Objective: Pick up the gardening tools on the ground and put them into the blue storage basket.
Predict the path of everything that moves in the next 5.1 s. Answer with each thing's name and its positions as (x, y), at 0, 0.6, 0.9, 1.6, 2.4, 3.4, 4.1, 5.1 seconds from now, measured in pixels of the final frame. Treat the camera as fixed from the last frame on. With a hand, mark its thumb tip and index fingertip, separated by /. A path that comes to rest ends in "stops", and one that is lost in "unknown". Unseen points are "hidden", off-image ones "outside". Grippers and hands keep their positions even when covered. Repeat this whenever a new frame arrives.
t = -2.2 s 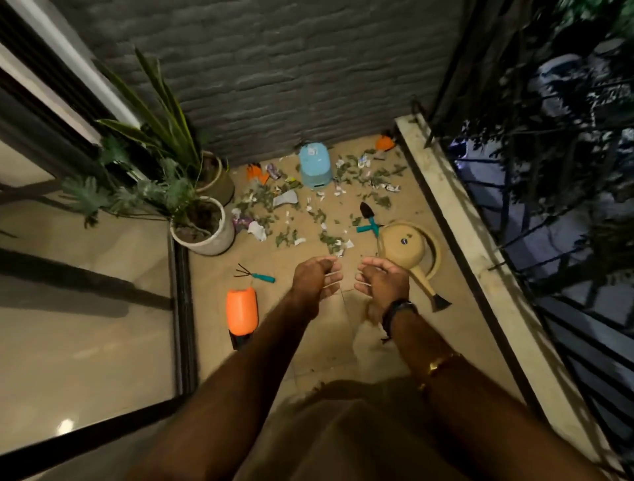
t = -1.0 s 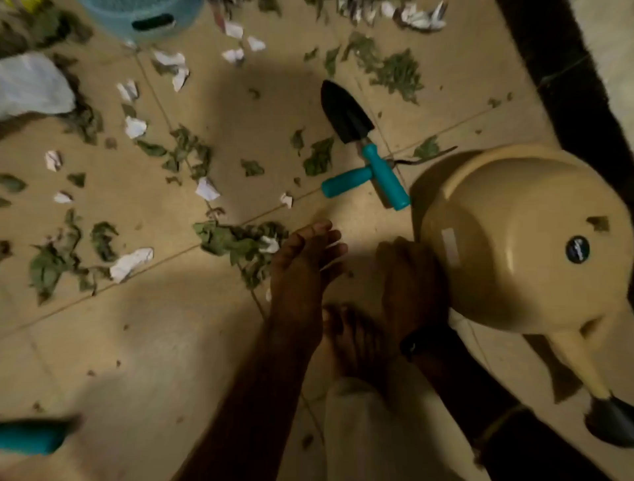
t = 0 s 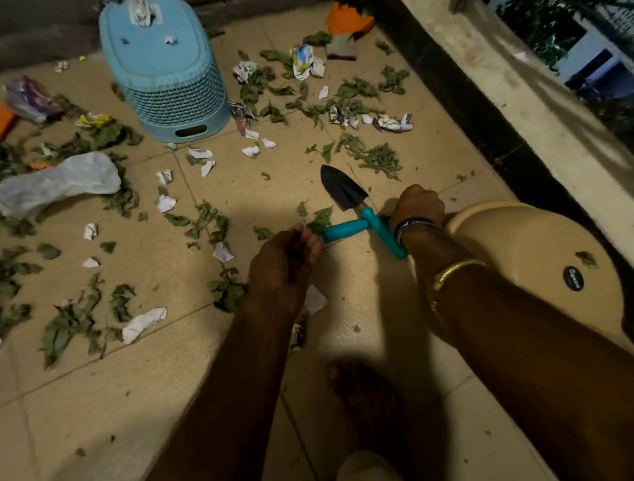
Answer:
handful of green leaves and paper scraps: (232, 293) (232, 293) (232, 293) (232, 293) (257, 269) (216, 300) (236, 331) (214, 336)
left hand: (301, 233)/(307, 227) (357, 238)/(365, 233) (382, 249)/(392, 241) (407, 245)/(417, 238) (250, 251)/(259, 249) (210, 282)/(217, 280) (219, 317)/(237, 308) (197, 318)/(205, 311)
right hand: (394, 206)/(411, 201) (365, 229)/(365, 211) (462, 240)/(457, 227) (452, 236)/(448, 222) (306, 215)/(300, 211) (270, 328)/(296, 291) (237, 332)/(249, 311) (245, 329)/(227, 330)

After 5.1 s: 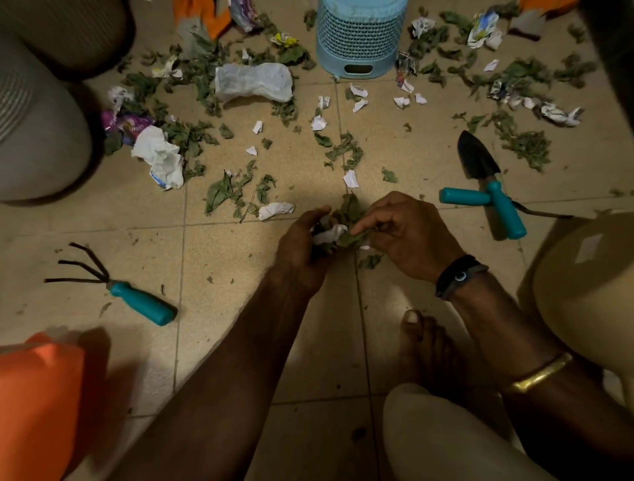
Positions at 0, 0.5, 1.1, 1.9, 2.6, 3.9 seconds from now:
handful of green leaves and paper scraps: (330, 238) (323, 239) (336, 243) (343, 225) (316, 213) (331, 221)
left hand: (331, 214)/(338, 211) (327, 215)/(333, 214) (335, 218)/(345, 221) (340, 210)/(348, 208) (313, 201)/(323, 198) (327, 198)/(340, 196)
right hand: (368, 236)/(355, 229) (379, 214)/(372, 207) (355, 232)/(351, 230) (404, 233)/(397, 233) (395, 175)/(381, 173) (334, 205)/(333, 198)

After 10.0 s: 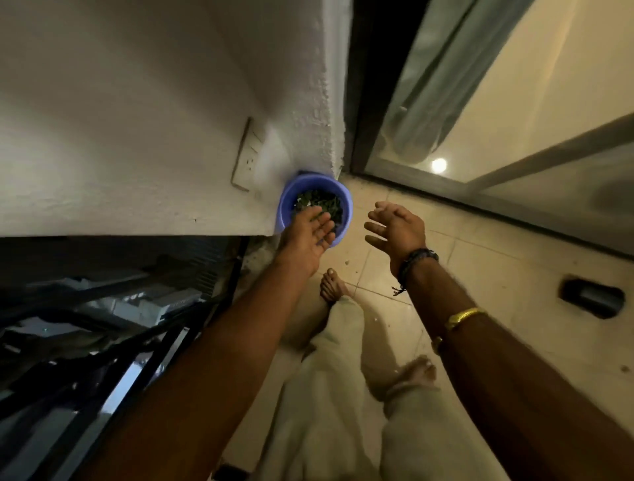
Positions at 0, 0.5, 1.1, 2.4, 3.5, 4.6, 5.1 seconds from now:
left hand: (321, 211)/(327, 211) outside outside outside outside outside outside
right hand: (377, 215)/(373, 209) outside outside outside outside outside outside

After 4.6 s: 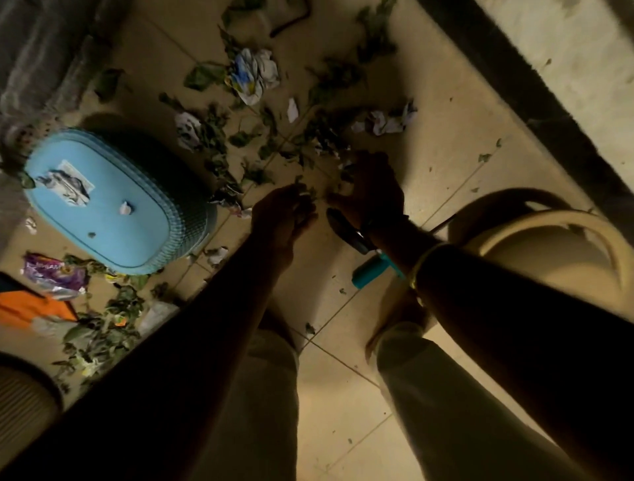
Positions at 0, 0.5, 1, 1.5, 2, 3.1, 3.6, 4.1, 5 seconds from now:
bunch of leaves with crumpled printed paper: (335, 183) (332, 180) (321, 168) (301, 167) (298, 180) (297, 152) (405, 189) hidden hidden
long green leaf sprig: hidden hidden (375, 26) (375, 26) (375, 26) (335, 127) (593, 48) hidden hidden
left hand: (299, 193)/(306, 190) (331, 172)/(337, 169) (318, 151)/(327, 151) (291, 147)/(298, 147) (289, 161)/(290, 158) (290, 134)/(293, 131) unknown
right hand: (330, 194)/(356, 155) (318, 192)/(333, 167) (376, 131)/(370, 129) (315, 149)/(310, 133) (330, 158)/(327, 145) (347, 121)/(341, 117) outside/(600, 67) unknown

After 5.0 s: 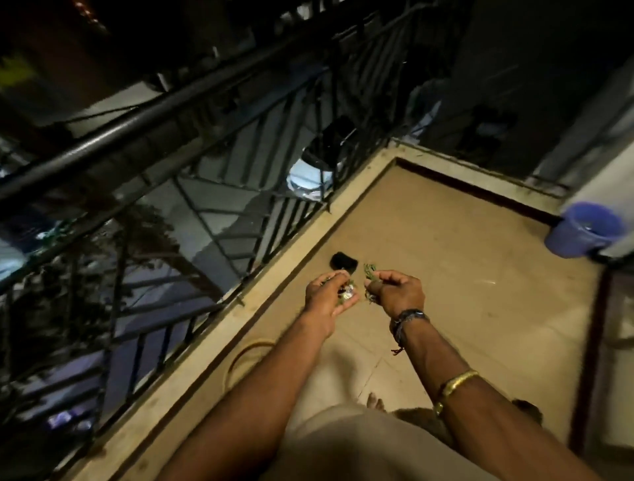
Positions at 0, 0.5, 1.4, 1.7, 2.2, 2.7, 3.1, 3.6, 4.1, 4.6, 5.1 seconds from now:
bunch of leaves with crumpled printed paper: (346, 292) (476, 231) (616, 176) (613, 191) (587, 223) (589, 222) (589, 222) hidden hidden hidden hidden
long green leaf sprig: (371, 279) (517, 221) outside outside (625, 209) hidden hidden hidden hidden hidden hidden
left hand: (349, 278)/(348, 277) (502, 207)/(500, 208) outside outside (633, 196)/(609, 205) outside outside (595, 223)/(588, 228) (500, 301)/(489, 303) (292, 398)/(282, 400) outside
right hand: (365, 285)/(372, 278) (508, 223)/(518, 219) outside outside (625, 204)/(628, 211) outside outside (565, 215)/(569, 222) (467, 291)/(460, 298) (263, 378)/(248, 386) outside

